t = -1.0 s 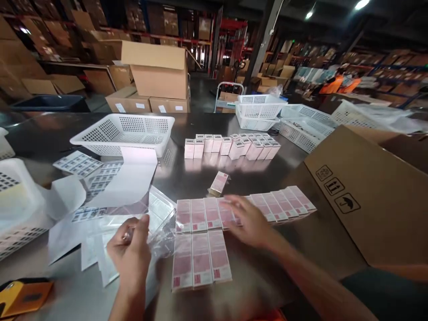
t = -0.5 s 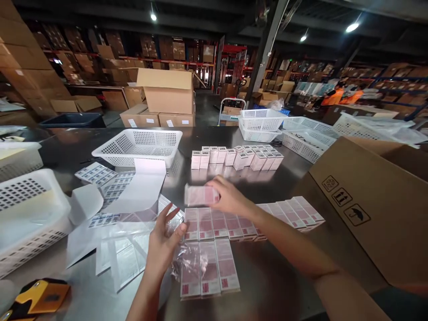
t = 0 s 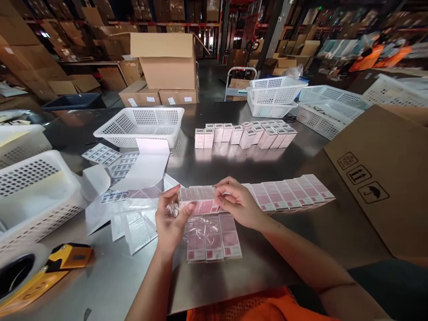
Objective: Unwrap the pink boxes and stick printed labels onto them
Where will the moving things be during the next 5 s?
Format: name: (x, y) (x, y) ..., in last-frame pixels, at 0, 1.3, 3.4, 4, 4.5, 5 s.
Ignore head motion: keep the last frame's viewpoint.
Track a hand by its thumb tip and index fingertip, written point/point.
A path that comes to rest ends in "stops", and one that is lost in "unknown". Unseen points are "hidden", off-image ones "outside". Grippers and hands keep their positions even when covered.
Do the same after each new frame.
pink box: (199, 200) (210, 199) (249, 240) stops
pink box: (209, 138) (209, 138) (209, 138) (209, 138) (211, 183) (218, 199)
left hand: (192, 201)/(179, 187) (200, 212)/(191, 190) unknown
right hand: (215, 198)/(216, 202) (228, 201)/(225, 204) (223, 150)/(222, 140) (201, 136)/(203, 130) (221, 225)/(216, 222) (242, 201)/(237, 202)

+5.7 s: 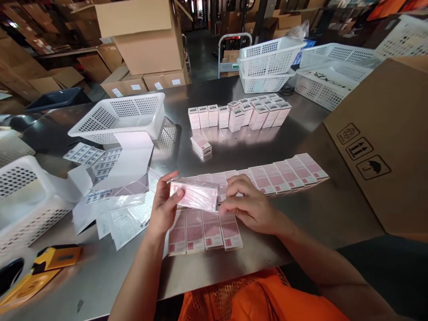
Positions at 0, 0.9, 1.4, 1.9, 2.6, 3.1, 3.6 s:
pink box: (195, 195) (199, 191) (265, 216) (248, 229) stops
pink box: (201, 147) (201, 147) (201, 147) (201, 147) (172, 171) (185, 191) (182, 185)
crumpled clear plastic wrap: (195, 195) (164, 199) (119, 195) (134, 196) (150, 197) (143, 203) (155, 207)
left hand: (183, 188)/(177, 175) (152, 184)/(159, 202) (105, 194)/(105, 203) unknown
right hand: (228, 206)/(221, 215) (208, 219)/(204, 179) (264, 200)/(246, 207) (211, 162)/(212, 145) (166, 179)/(170, 185) (193, 191)/(187, 198) (206, 205)/(206, 202)

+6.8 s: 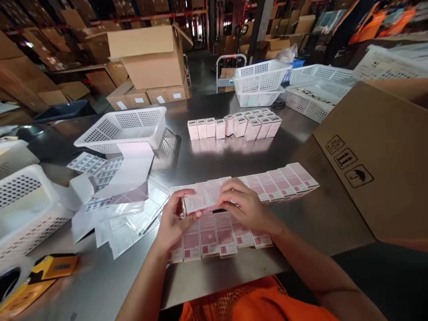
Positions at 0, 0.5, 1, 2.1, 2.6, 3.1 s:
pink box: (202, 199) (198, 202) (194, 204) (268, 188) (276, 217) (267, 218)
crumpled clear plastic wrap: hidden (198, 199) (193, 203) hidden hidden (168, 233)
left hand: (200, 211)/(191, 194) (193, 210)/(182, 187) (173, 191)/(177, 197) unknown
right hand: (220, 202)/(219, 207) (220, 207)/(213, 204) (222, 202)/(229, 204) (287, 200)/(284, 182) (281, 241)/(275, 206) (264, 252)/(260, 218)

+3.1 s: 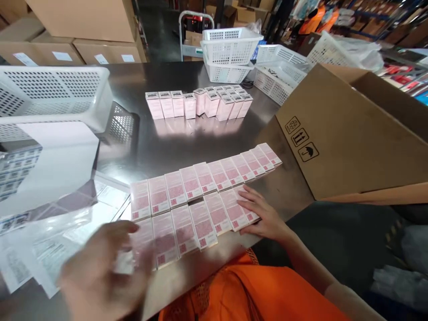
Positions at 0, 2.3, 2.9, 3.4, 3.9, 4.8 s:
pink box: (190, 105) (171, 219) (182, 208) (170, 215) (178, 248) (177, 242)
crumpled clear plastic wrap: (130, 254) (141, 234) (149, 226) (144, 232) (151, 244) (147, 263)
left hand: (178, 249)/(163, 246) (166, 220)/(148, 205) (170, 220)/(155, 196) (134, 198)/(136, 208) (145, 201)/(137, 214) (128, 214)/(124, 227)
right hand: (242, 232)/(238, 201) (188, 218)/(188, 204) (206, 211)/(197, 216) (201, 217)/(203, 209) (226, 258)/(224, 248) (251, 189)/(254, 185)

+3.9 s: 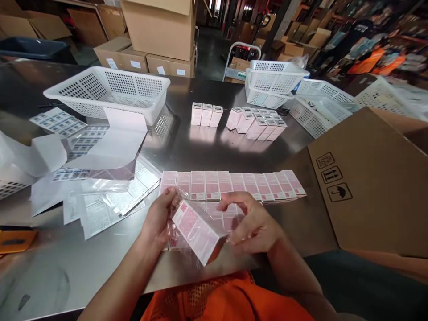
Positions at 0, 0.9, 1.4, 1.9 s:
pink box: (199, 232) (205, 223) (214, 215) (222, 212)
crumpled clear plastic wrap: (174, 223) (172, 234) (174, 220) (172, 177)
left hand: (178, 187)/(169, 195) (168, 190)/(161, 200) (177, 187)/(161, 192) (173, 195)/(147, 185)
right hand: (240, 256)/(238, 249) (273, 205)/(277, 203) (217, 230)/(220, 207) (233, 223)/(232, 210)

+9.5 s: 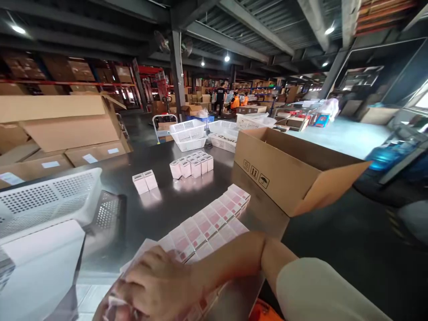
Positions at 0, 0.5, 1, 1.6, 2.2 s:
pink box: (124, 299) (148, 291) (142, 285) (134, 277) (133, 288)
right hand: (126, 307)/(121, 283) (164, 287)/(168, 279) (174, 256)/(168, 250) (159, 268)/(159, 278) (155, 294)/(165, 275)

